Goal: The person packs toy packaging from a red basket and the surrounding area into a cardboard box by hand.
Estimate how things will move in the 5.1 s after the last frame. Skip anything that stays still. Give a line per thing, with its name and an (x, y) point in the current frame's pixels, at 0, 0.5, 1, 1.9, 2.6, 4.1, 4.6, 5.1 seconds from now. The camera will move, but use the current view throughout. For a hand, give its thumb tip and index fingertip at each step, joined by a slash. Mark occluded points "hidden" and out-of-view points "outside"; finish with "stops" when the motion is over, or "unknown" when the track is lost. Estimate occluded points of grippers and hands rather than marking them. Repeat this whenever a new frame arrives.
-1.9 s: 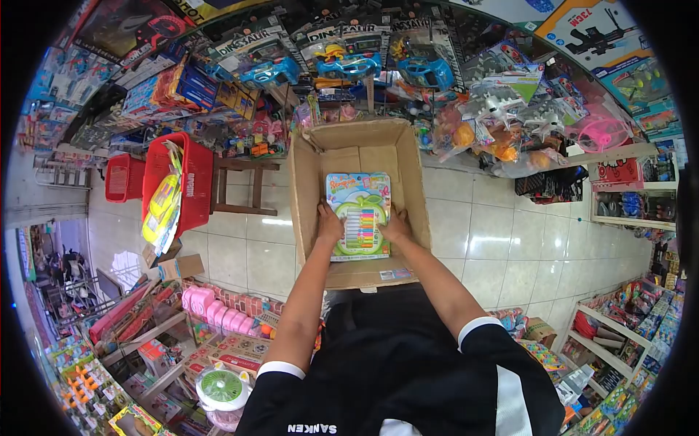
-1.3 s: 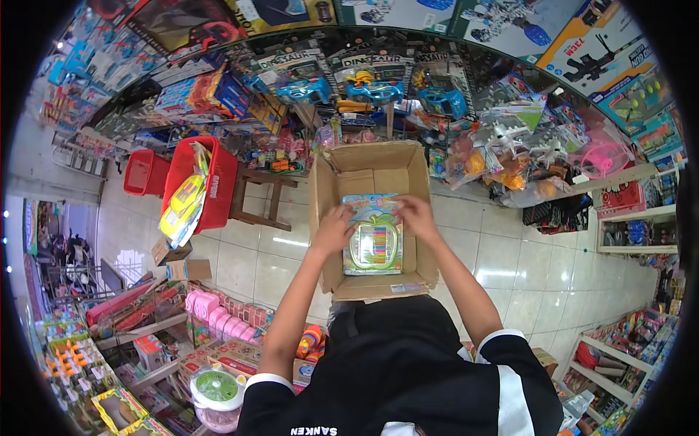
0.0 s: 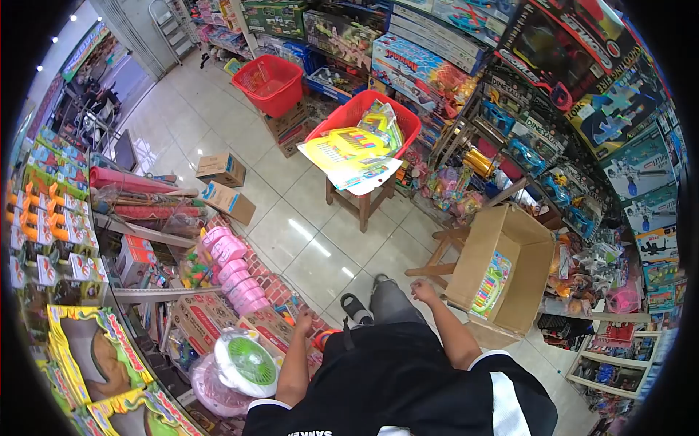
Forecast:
yellow apple abacus in clear bag: (356, 144) (356, 144) (356, 144) (338, 115) (308, 110) (431, 220) (490, 229) (508, 225)
yellow apple abacus in clear bag: (331, 157) (331, 157) (331, 157) (331, 157) (338, 151) (453, 320) (505, 327) (543, 301)
left hand: (312, 310)/(315, 313) (284, 299)/(286, 302) (307, 130)/(310, 125) (318, 109)/(329, 101) (291, 96)/(296, 99) (430, 198)/(431, 202) (495, 207)/(494, 211) (512, 204)/(509, 209)
right hand: (411, 286)/(410, 286) (417, 284)/(417, 289) (391, 141)/(393, 137) (333, 108)/(332, 99) (315, 164)/(328, 146) (451, 351)/(456, 348) (513, 354)/(514, 350) (557, 314)/(555, 316)

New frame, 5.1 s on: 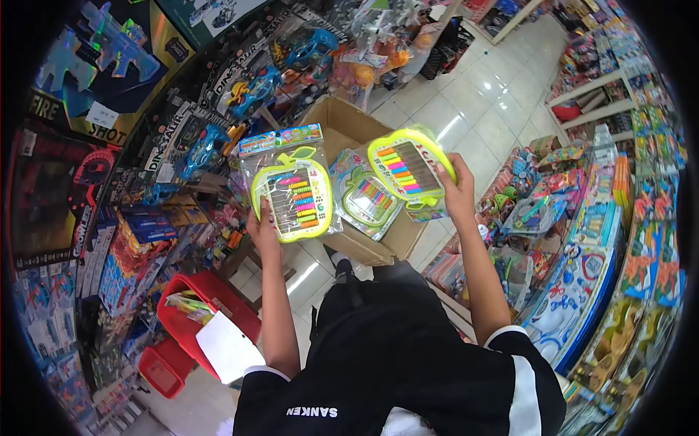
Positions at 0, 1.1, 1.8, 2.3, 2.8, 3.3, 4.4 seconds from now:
yellow apple abacus in clear bag: (292, 197) (354, 174) (369, 191) stops
yellow apple abacus in clear bag: (411, 168) (388, 205) hidden hidden hidden hidden hidden
left hand: (263, 202)/(269, 200) (337, 182)/(338, 184) (366, 219)/(358, 221) (302, 222)/(294, 217) (314, 298)/(317, 296) (305, 283)/(306, 282) (220, 377)/(218, 374)
right hand: (440, 165)/(440, 164) (380, 162)/(378, 172) (384, 182)/(379, 167) (437, 130)/(432, 126) (440, 279)/(439, 280) (423, 271)/(422, 271) (337, 316)/(338, 313)

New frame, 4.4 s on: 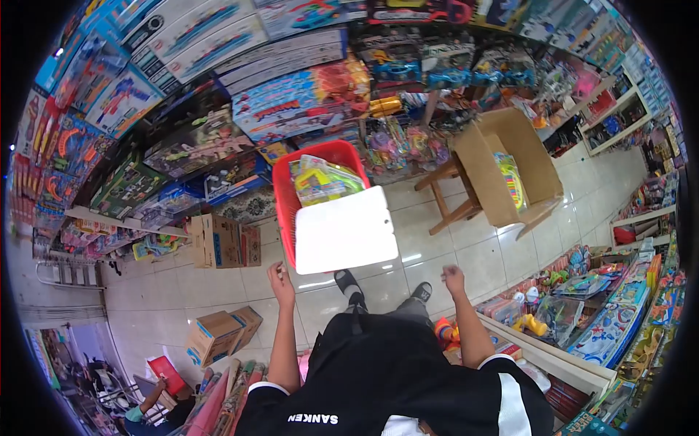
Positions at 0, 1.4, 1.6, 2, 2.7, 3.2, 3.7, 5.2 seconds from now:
green apple abacus on printed card: (344, 230) (290, 215) (274, 229) (260, 243) (322, 211) (427, 201) (465, 176) (518, 163)
yellow apple abacus in clear bag: hidden hidden (321, 223) (326, 230) (441, 188) (539, 232) (552, 223) hidden
left hand: (285, 270)/(283, 266) (261, 243)/(273, 242) (256, 253)/(259, 248) (248, 268)/(251, 263) (301, 240)/(302, 233) (410, 226)/(404, 218) (452, 192)/(445, 189) (516, 165)/(509, 168)
right hand: (445, 269)/(445, 269) (333, 239)/(336, 219) (319, 247)/(318, 232) (342, 232)/(359, 220) (461, 222)/(463, 210) (544, 265)/(547, 252) (557, 245)/(554, 243) (533, 155)/(524, 161)

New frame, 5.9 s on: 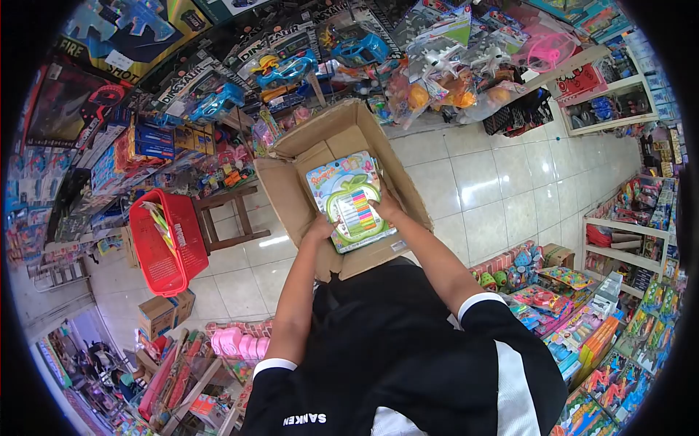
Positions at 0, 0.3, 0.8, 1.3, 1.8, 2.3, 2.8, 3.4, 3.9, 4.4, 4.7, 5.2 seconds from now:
yellow apple abacus in clear bag: (177, 252) (177, 252) (177, 252) (177, 252) (177, 252) (177, 252) (177, 252) (176, 252) (139, 249) (143, 269) (144, 272) (166, 275)
yellow apple abacus in clear bag: (160, 222) (160, 222) (160, 222) (160, 222) (160, 222) (160, 222) (160, 222) (160, 222) (160, 226) (161, 229) (150, 238) (168, 310)
left hand: (342, 221)/(330, 211) (343, 228)/(331, 229) (262, 209)/(260, 203) (265, 273)/(264, 277) (259, 269)/(261, 268) (210, 317)/(212, 317) (170, 282)/(173, 281) (162, 253)/(167, 248) (130, 260)/(136, 253) (123, 269)/(129, 265) (123, 270)/(129, 266) (138, 272)/(145, 266)
right hand: (369, 202)/(382, 179) (373, 207)/(377, 177) (443, 190)/(442, 182) (362, 327)/(361, 331) (351, 320)/(352, 318) (310, 341)/(308, 340) (275, 300)/(279, 300) (176, 260)/(184, 255) (133, 280)/(132, 274) (168, 240)/(172, 235) (156, 250)/(160, 246) (191, 334)/(187, 326)

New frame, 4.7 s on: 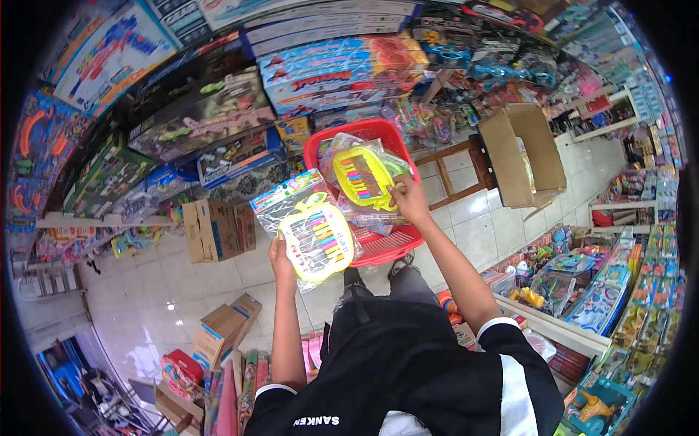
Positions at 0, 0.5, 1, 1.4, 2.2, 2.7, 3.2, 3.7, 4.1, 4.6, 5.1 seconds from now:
yellow apple abacus in clear bag: (315, 239) (408, 222) (492, 220) (496, 191) (531, 162) (506, 177) hidden hidden hidden hidden hidden
yellow apple abacus in clear bag: (364, 178) (510, 226) (546, 269) (552, 244) (571, 178) (552, 167) (522, 172) (523, 171) stops
left hand: (281, 234)/(289, 229) (395, 210)/(397, 204) (497, 204)/(495, 204) (503, 174)/(498, 173) (537, 147)/(529, 147) (513, 168)/(503, 167) (516, 176)/(505, 167) (516, 178)/(509, 165) (525, 163)/(521, 154) (438, 232)/(428, 233) (447, 223)/(442, 224)
right hand: (391, 190)/(394, 186) (542, 237)/(540, 229) (561, 269)/(563, 263) (566, 235)/(555, 232) (577, 166)/(568, 166) (559, 148)/(553, 151) (529, 167)/(532, 158) (529, 173)/(532, 158) (572, 169)/(571, 169) (510, 272)/(512, 274) (497, 292)/(494, 292)

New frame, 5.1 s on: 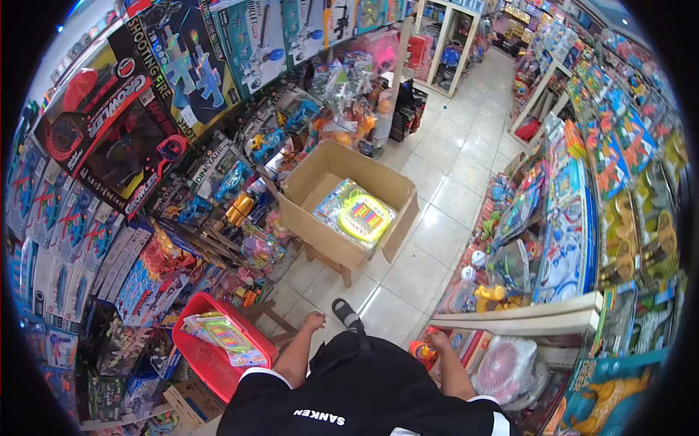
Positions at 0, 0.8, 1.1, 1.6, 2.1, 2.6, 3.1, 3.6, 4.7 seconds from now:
green apple abacus on printed card: (232, 338) (232, 338) (232, 338) (232, 338) (226, 338) (190, 349) (181, 364) (195, 394) (289, 329)
green apple abacus on printed card: hidden hidden hidden hidden hidden hidden (198, 349) (205, 356) (403, 328)
left hand: (325, 316)/(324, 318) (276, 402)/(278, 403) (260, 412)/(263, 411) (196, 385)/(196, 381) (201, 344)/(211, 341) (169, 358)/(199, 355) (178, 392)/(177, 383) (186, 413)/(189, 408) (274, 350)/(273, 342)
right hand: (429, 333)/(426, 334) (403, 386)/(402, 387) (377, 378)/(378, 376) (248, 352)/(248, 348) (214, 324)/(211, 315) (184, 355)/(181, 352) (214, 385)/(206, 376) (219, 348)/(214, 334) (426, 335)/(429, 330)

